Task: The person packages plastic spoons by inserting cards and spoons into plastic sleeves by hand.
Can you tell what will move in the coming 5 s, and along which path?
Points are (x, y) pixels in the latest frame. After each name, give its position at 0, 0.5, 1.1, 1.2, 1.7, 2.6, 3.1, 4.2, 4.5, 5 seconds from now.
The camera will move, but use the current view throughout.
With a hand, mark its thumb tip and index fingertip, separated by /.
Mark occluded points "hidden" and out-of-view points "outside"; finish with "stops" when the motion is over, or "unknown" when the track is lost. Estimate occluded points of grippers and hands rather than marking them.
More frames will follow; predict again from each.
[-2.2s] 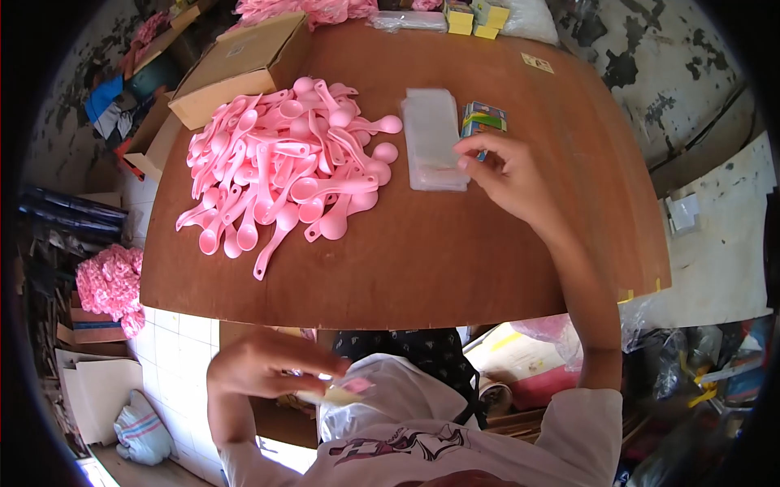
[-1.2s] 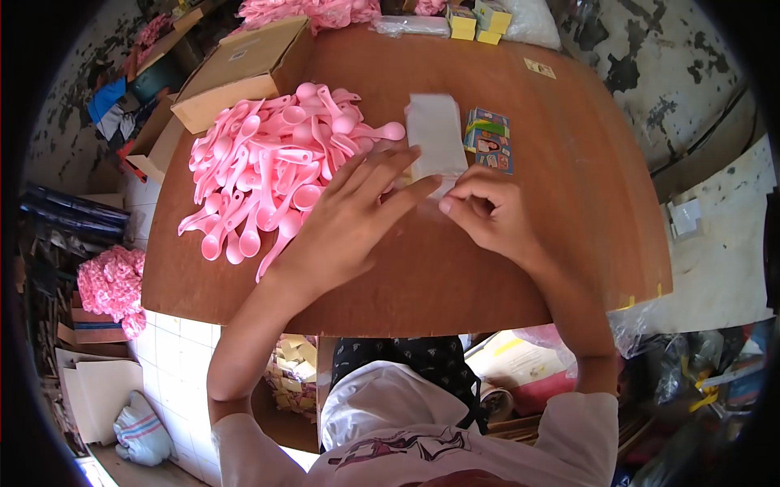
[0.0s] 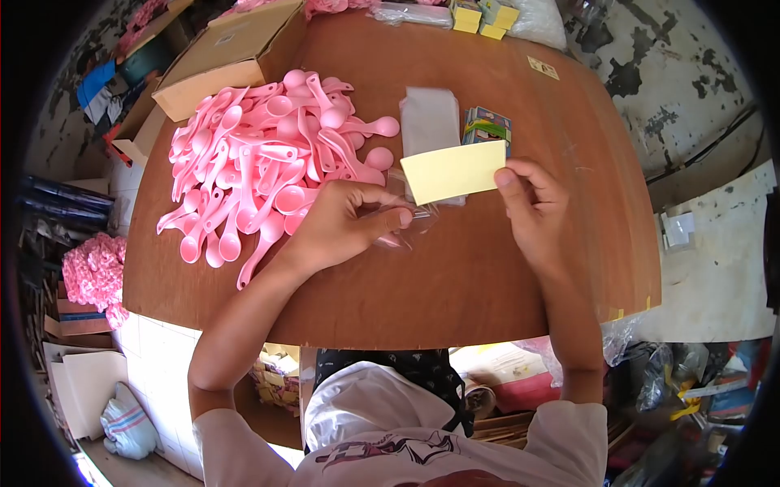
clear plastic sleeve: (400, 217) (393, 236) (400, 238) (402, 235) (418, 226) (407, 239) (401, 275) (389, 239) (390, 240) (387, 248)
yellow-backed printed card: (455, 172) (412, 219) (397, 245) (400, 243) (423, 242) (394, 272) (342, 305) (354, 267) (361, 267) (364, 271)
pink plastic spoon: hidden hidden hidden hidden hidden hidden hidden (492, 153) (505, 164) (446, 183)
left hand: (406, 212)/(410, 210) (411, 231)/(407, 233) (424, 223)/(415, 222) (431, 220)/(420, 217) (470, 195)/(461, 181) (418, 256)/(418, 225) (397, 301)/(412, 275) (401, 242)/(400, 212) (400, 245)/(397, 222) (401, 252)/(394, 225)
right hand: (498, 171)/(495, 163) (452, 201)/(449, 198) (442, 225)/(431, 215) (444, 222)/(435, 208) (462, 213)/(455, 190) (474, 203)/(465, 198) (436, 169)/(434, 157) (507, 140)/(539, 106) (526, 156)/(565, 127) (459, 170)/(488, 135)

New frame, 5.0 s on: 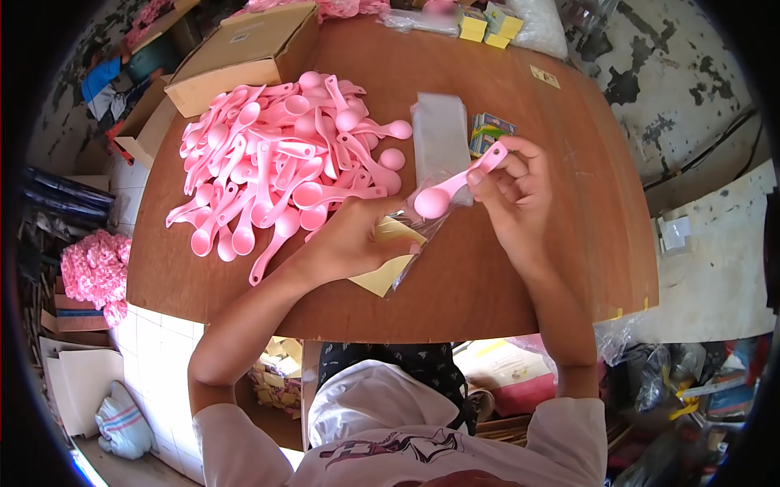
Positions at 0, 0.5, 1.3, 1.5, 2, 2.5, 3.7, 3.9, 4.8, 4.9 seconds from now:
clear plastic sleeve: (402, 242) (401, 239) (404, 239) (408, 245) (454, 152) (392, 256) (386, 283) (391, 277) (395, 248) (391, 244)
yellow-backed printed card: (388, 259) (386, 261) (389, 260) (391, 268) (445, 165) (382, 291) (364, 306) (367, 305) (384, 273) (385, 270)
pink plastic spoon: (461, 181) (445, 193) (416, 227) (422, 237) (473, 131) (396, 255) (399, 271) (400, 268) (397, 236) (395, 231)
left hand: (416, 247)/(409, 221) (423, 248)/(421, 212) (426, 247)/(424, 193) (428, 257)/(430, 194) (411, 228)/(402, 156) (394, 215)/(422, 193) (412, 236)/(435, 212) (408, 230)/(432, 210) (398, 198)/(405, 175) (395, 193)/(400, 169)
right hand: (473, 170)/(499, 138) (456, 182)/(482, 149) (447, 186)/(453, 156) (458, 175)/(462, 149) (500, 116)/(493, 77) (417, 193)/(413, 153) (444, 210)/(450, 204) (475, 186)/(481, 183) (445, 221)/(441, 201) (412, 236)/(409, 221)

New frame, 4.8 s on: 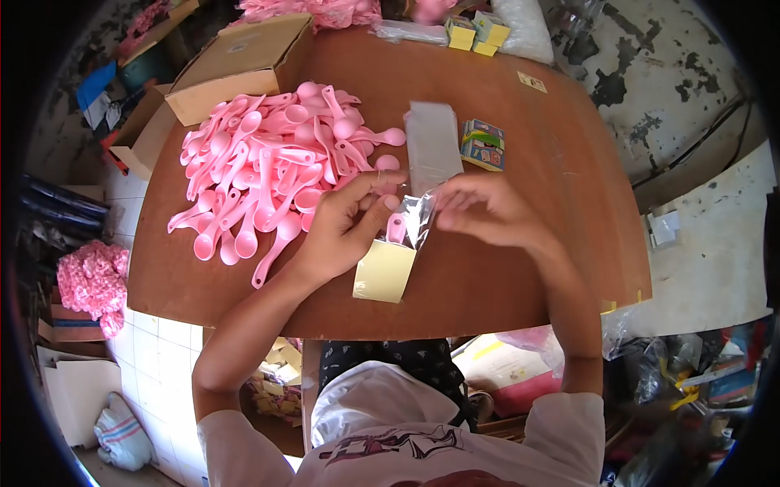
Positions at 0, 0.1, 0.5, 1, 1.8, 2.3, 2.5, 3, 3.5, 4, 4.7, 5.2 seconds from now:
clear plastic sleeve: (394, 246) (389, 242) (404, 230) (407, 233) (406, 238) (409, 236) (399, 278) hidden hidden hidden hidden hidden
yellow-backed printed card: (384, 270) (385, 267) (402, 248) (404, 248) (404, 251) (408, 252) (395, 294) hidden hidden hidden hidden hidden
pink plastic spoon: (395, 235) (393, 230) (406, 213) (409, 208) (410, 214) (412, 213) (402, 256) hidden hidden hidden hidden hidden
clear plastic sleeve: hidden hidden hidden hidden hidden (444, 149) (444, 149) (444, 149) (442, 153) (448, 146) (418, 168) (402, 186)
yellow-backed printed card: hidden hidden hidden hidden hidden (486, 144) (486, 144) (486, 144) (486, 144) (486, 144) (485, 143) (451, 173)
left hand: (395, 199)/(401, 177) (392, 194)/(397, 173) (390, 194)/(394, 185) (388, 188)/(397, 182) (375, 200)/(393, 199) (399, 231)/(400, 193) (384, 281)/(388, 244) (270, 391)/(266, 364) (429, 257)/(438, 237) (402, 186)/(426, 156) (397, 175)/(401, 159) (402, 192)/(407, 169)
right hand: (439, 219)/(435, 201) (410, 234)/(406, 220) (428, 193)/(422, 187) (439, 196)/(428, 192) (441, 205)/(429, 200) (421, 231)/(426, 197) (434, 232)/(436, 193) (447, 182)/(446, 171) (458, 171)/(457, 169) (454, 186)/(453, 179) (497, 164)/(499, 157) (491, 169)/(491, 165)

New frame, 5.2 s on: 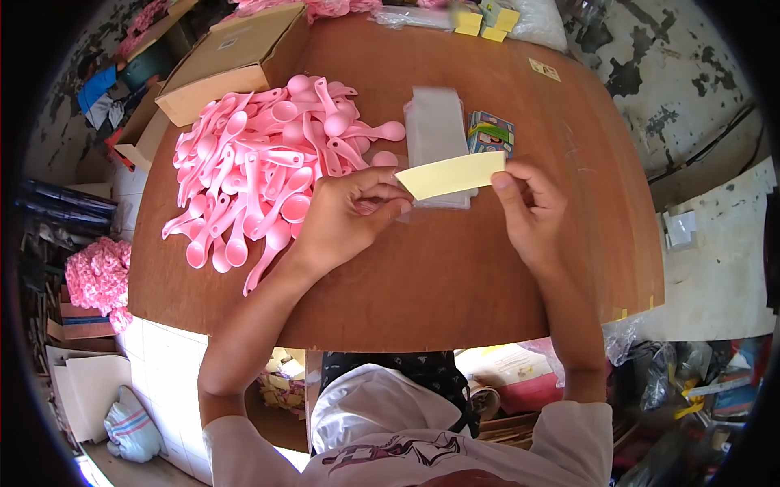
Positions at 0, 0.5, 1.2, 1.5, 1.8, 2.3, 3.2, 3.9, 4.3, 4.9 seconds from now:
clear plastic sleeve: (388, 198) (415, 214) (470, 223) (489, 214) (453, 237) (423, 308) (388, 240) (388, 250) (393, 250) (406, 218)
yellow-backed printed card: (451, 175) (419, 213) (438, 219) (426, 231) (416, 241) (409, 313) (387, 242) (382, 250) (389, 253) (410, 231)
pink plastic spoon: hidden hidden hidden hidden hidden hidden (508, 134) (459, 183) (435, 204) (432, 202)
left hand: (397, 197)/(401, 171) (409, 213)/(419, 180) (458, 193)/(462, 174) (498, 196)/(499, 172) (440, 230)/(451, 191) (440, 323)/(464, 290) (417, 231)/(422, 188) (417, 242)/(424, 175) (425, 256)/(431, 184) (437, 253)/(431, 149)
right hand: (497, 171)/(498, 166) (452, 202)/(452, 197) (468, 203)/(464, 188) (459, 218)/(454, 202) (474, 192)/(467, 173) (422, 194)/(416, 176) (558, 130)/(540, 118) (500, 151)/(485, 145) (465, 169)/(464, 162) (457, 138)/(469, 105)

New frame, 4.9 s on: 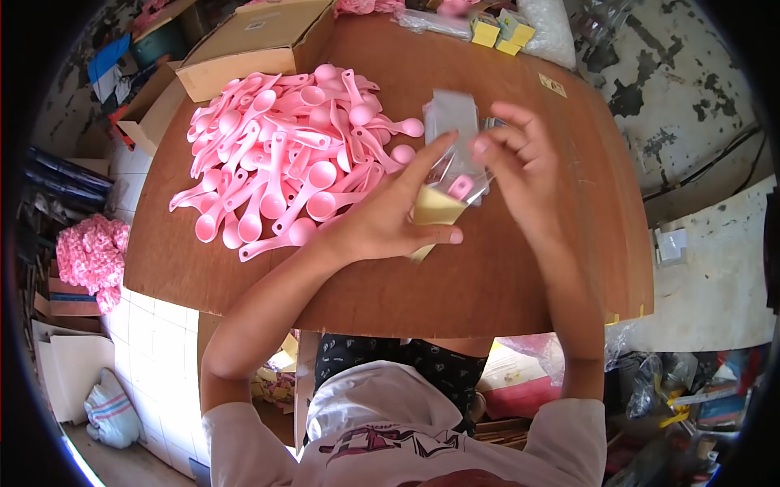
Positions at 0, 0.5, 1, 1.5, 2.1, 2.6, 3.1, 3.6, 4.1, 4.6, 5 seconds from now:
clear plastic sleeve: (448, 195) (476, 165) (430, 248) (432, 264) (459, 215) (446, 216) (445, 208) (448, 217) (446, 220) stops
yellow-backed printed card: (434, 217) (462, 182) (419, 267) (417, 281) (441, 242) (437, 235) (438, 230) stops
pink plastic spoon: (457, 191) (488, 173) (454, 238) (455, 253) (470, 215) (463, 200) (461, 194) stops
left hand: (458, 239)/(460, 144) (446, 188)/(442, 126) (447, 198)/(456, 181) (450, 213)/(467, 196) (450, 188)/(455, 158) (446, 183)/(443, 143) (430, 179)/(434, 142) (425, 178)/(431, 168) (419, 182)/(431, 173) (415, 180)/(434, 174) (430, 185)/(434, 176)
right hand: (485, 136)/(496, 109) (513, 125)/(520, 90) (468, 184)/(473, 175) (483, 195)/(492, 193) (595, 166)/(594, 161) (473, 200)/(464, 188) (476, 184)/(469, 181) (486, 184)/(476, 177) (485, 190)/(474, 186) (484, 193)/(469, 190) (485, 201)/(470, 193)

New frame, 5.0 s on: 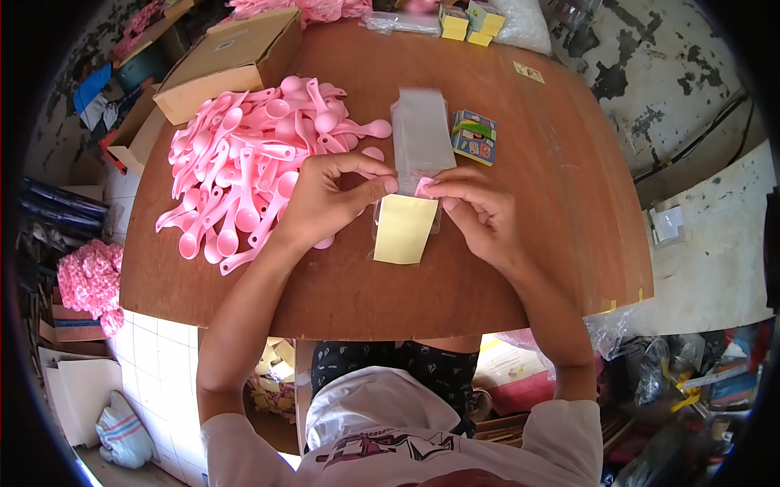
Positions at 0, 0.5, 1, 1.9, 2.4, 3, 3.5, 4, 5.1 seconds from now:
clear plastic sleeve: (407, 220) (406, 214) (404, 242) hidden hidden hidden hidden hidden hidden
yellow-backed printed card: (405, 229) (406, 224) (403, 254) hidden hidden hidden hidden hidden hidden
pink plastic spoon: (424, 189) (425, 183) (425, 206) hidden hidden hidden hidden hidden hidden
clear plastic sleeve: hidden hidden (423, 141) (423, 141) (423, 141) (423, 141) (423, 141) (423, 142) (421, 160)
left hand: (389, 184)/(392, 175) (393, 203)/(396, 168) (385, 254)/(395, 205) (362, 403)/(383, 371) (361, 169)/(382, 151) (298, 192)/(323, 175) (331, 177)/(359, 145) (367, 181)/(376, 162) (381, 189)/(398, 170)
right hand: (447, 195)/(429, 188) (425, 210)/(428, 178) (443, 215)/(441, 182) (429, 192)/(431, 174) (475, 164)/(482, 169) (464, 179)/(455, 173) (439, 157)/(445, 158) (447, 158)/(450, 159) (417, 199)/(429, 196)

